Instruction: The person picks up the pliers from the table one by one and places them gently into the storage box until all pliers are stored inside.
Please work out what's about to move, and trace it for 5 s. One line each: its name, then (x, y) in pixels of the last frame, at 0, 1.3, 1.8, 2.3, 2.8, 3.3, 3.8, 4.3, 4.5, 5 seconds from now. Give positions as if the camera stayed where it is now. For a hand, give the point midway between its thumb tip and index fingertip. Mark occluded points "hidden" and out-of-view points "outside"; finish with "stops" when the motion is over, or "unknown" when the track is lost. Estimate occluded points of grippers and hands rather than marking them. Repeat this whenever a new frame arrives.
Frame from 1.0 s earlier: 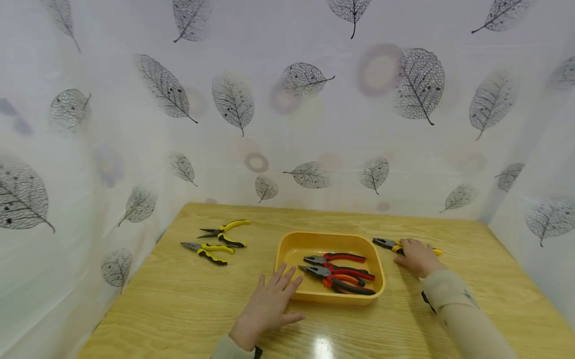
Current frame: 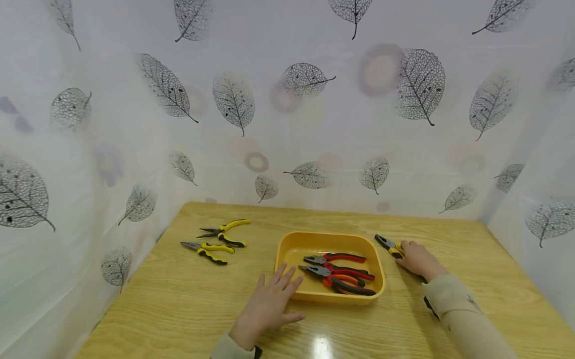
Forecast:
yellow and black combination pliers: (399, 253) (400, 248) (390, 245) (371, 245) (353, 247) (340, 252) (337, 254) stops
right hand: (399, 256) (400, 249) (391, 246) (373, 248) (353, 252) (339, 256) (336, 258) stops

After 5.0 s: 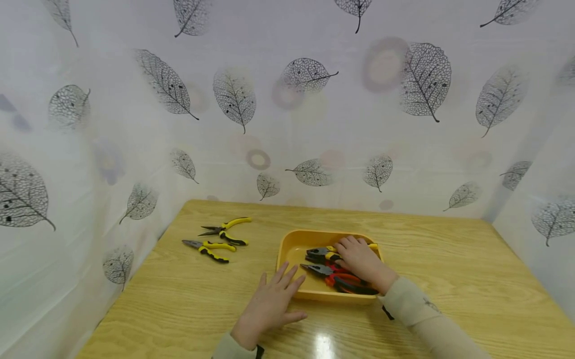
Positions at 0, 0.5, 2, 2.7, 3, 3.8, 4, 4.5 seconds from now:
right hand: (335, 256) (333, 255) (332, 256) (337, 254) (343, 253) (352, 264) (354, 267) (357, 272)

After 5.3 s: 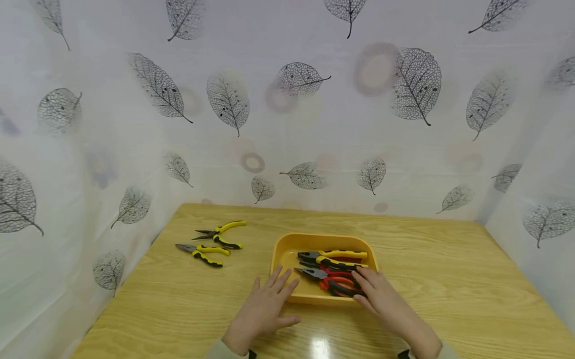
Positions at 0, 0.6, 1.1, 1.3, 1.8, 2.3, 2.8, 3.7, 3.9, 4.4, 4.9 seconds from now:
yellow and black long-nose pliers with silver jaws: (201, 252) (201, 252) (201, 252) (201, 252) (201, 252) (201, 252) (201, 252) (203, 253) (203, 253) (202, 262) (204, 265)
right hand: (352, 285) (349, 298) stops

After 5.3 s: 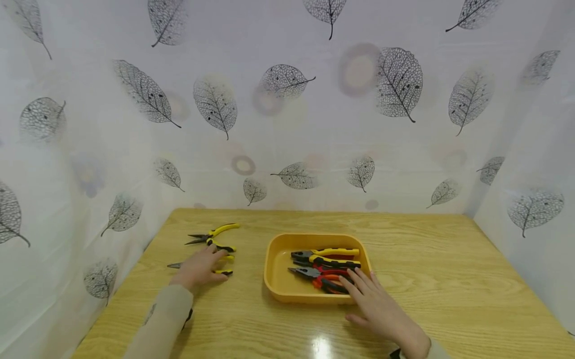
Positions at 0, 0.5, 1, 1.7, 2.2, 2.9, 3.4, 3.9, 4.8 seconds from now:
yellow and black long-nose pliers with silver jaws: (201, 265) (212, 257) (229, 252) (263, 254) (284, 260) (296, 268) (299, 269) (301, 271) (303, 272)
left hand: (228, 267) (239, 258) (256, 253) (292, 258) (313, 266) (326, 276) (328, 279) (329, 280) (326, 284)

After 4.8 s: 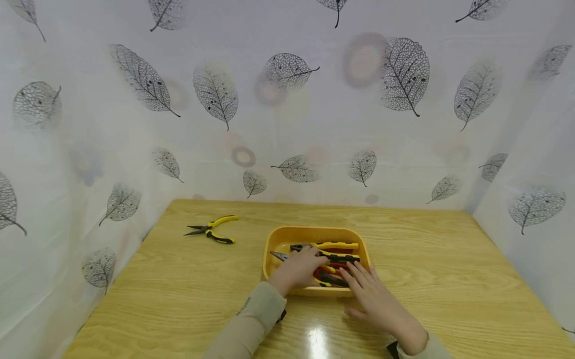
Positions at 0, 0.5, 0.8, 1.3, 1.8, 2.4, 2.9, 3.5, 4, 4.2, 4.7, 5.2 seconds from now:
left hand: (325, 277) (323, 277) (324, 277) (328, 260) (331, 257) (316, 252) (293, 243) (258, 238) (243, 244) (240, 245) (239, 249) (241, 256)

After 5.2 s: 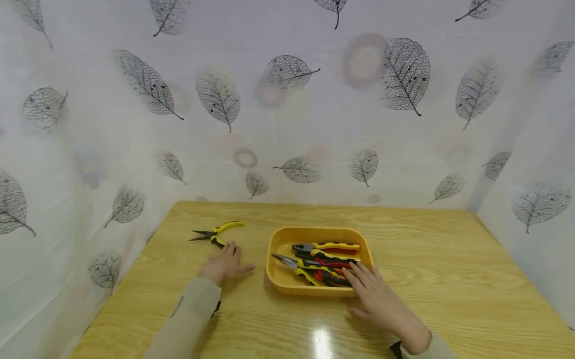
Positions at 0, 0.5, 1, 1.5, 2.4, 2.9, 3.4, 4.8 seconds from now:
yellow and black needle-nose pliers with dark jaws: (217, 235) (219, 241) (219, 243) (219, 245) (220, 244) (220, 246) (223, 251) (239, 236)
left hand: (245, 256) (249, 267) (244, 271) (238, 251) (239, 250) (241, 252) (246, 253) (264, 237)

